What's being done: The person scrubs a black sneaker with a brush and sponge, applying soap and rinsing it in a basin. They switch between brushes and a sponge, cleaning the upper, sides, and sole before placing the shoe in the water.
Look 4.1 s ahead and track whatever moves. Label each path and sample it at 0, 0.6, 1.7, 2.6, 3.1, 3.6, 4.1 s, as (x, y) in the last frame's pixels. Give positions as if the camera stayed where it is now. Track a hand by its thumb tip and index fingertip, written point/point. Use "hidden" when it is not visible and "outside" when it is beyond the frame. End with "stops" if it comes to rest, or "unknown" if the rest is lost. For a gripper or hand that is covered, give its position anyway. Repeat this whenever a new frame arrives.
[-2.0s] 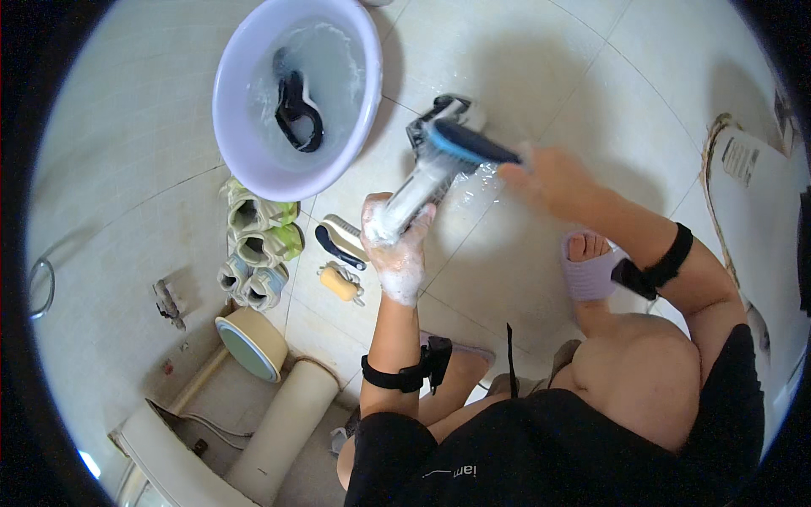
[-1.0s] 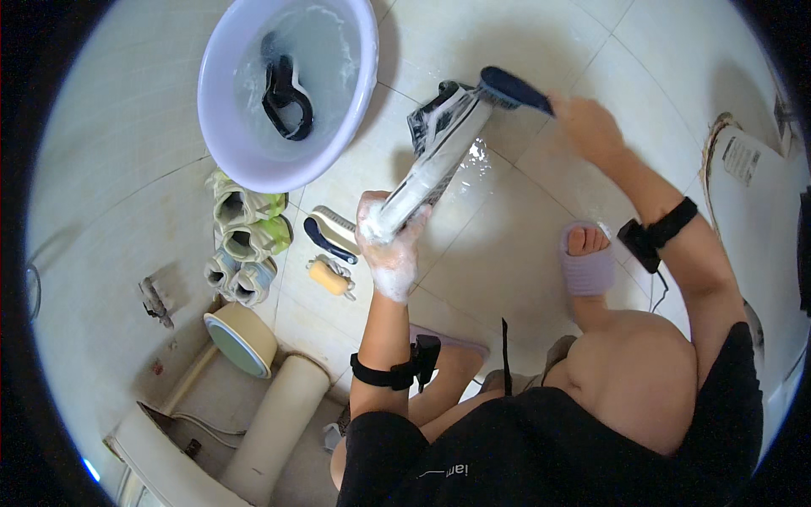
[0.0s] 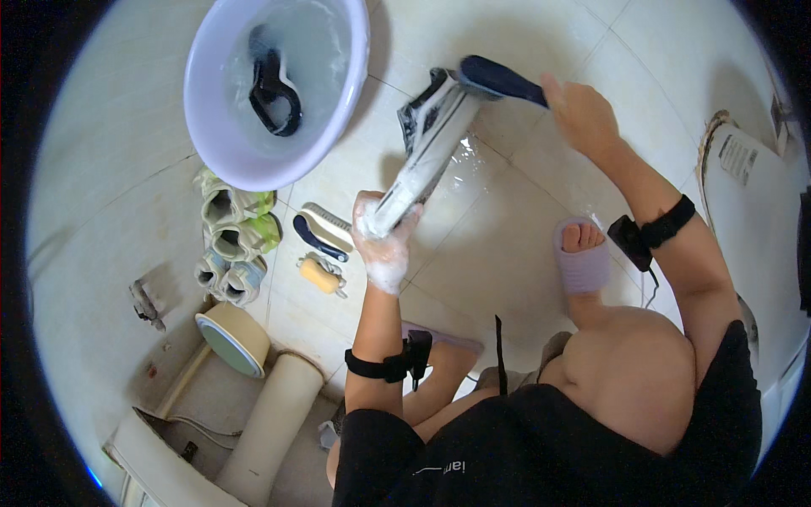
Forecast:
black and white sneaker: (427, 146) (428, 142) (430, 138) (429, 119) (414, 133) (395, 142) (395, 150)
blue long-handled scrub brush: (509, 84) (516, 72) (515, 67) (502, 95) (483, 96) (449, 101) (492, 131)
left hand: (422, 206)/(395, 201) (415, 208)/(389, 207) (401, 197)/(393, 202) (465, 143)/(425, 124) (446, 165)/(419, 126) (425, 177)/(398, 121) (403, 180)/(364, 119)
right hand: (534, 105)/(540, 101) (526, 93)/(546, 104) (532, 73)/(554, 91) (519, 109)/(555, 129) (512, 111)/(549, 124) (507, 119)/(528, 144) (494, 134)/(523, 162)

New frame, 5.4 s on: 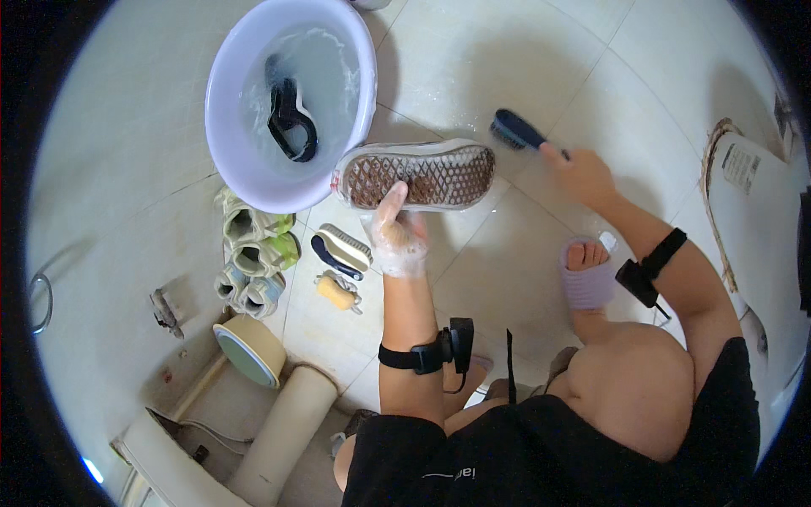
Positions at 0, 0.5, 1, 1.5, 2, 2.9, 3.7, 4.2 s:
black and white sneaker: (416, 176) (478, 161) (476, 159) (468, 152) (489, 151) outside outside outside
blue long-handled scrub brush: (528, 136) (561, 62) (531, 95) (516, 117) (552, 73) outside (603, 114) (472, 118)
left hand: (399, 188)/(381, 160) (491, 224)/(497, 212) (507, 214)/(501, 195) (496, 184)/(491, 179) (427, 136)/(423, 147) (298, 245)/(291, 237) (284, 140)/(295, 128) (265, 133)/(283, 117)
right hand: (534, 144)/(560, 176) (580, 76)/(586, 128) (523, 162)/(548, 152) (527, 177)/(532, 162) (550, 145)/(560, 133) outside/(481, 3) (584, 173)/(611, 186) (461, 173)/(497, 180)

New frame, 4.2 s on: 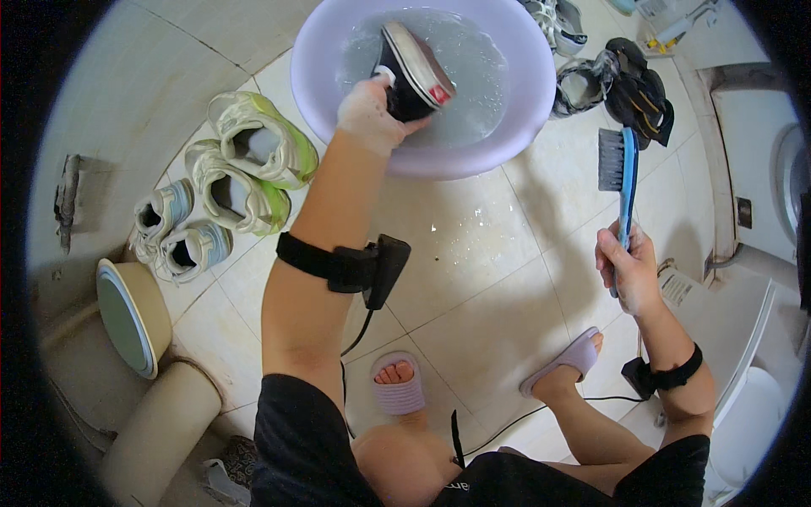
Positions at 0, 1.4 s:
black and white sneaker: (412, 72) (488, 30)
blue long-handled scrub brush: (626, 203) (618, 231)
left hand: (378, 70)/(395, 72) (494, 93)/(476, 36)
right hand: (600, 230)/(609, 245) (591, 255)/(599, 266)

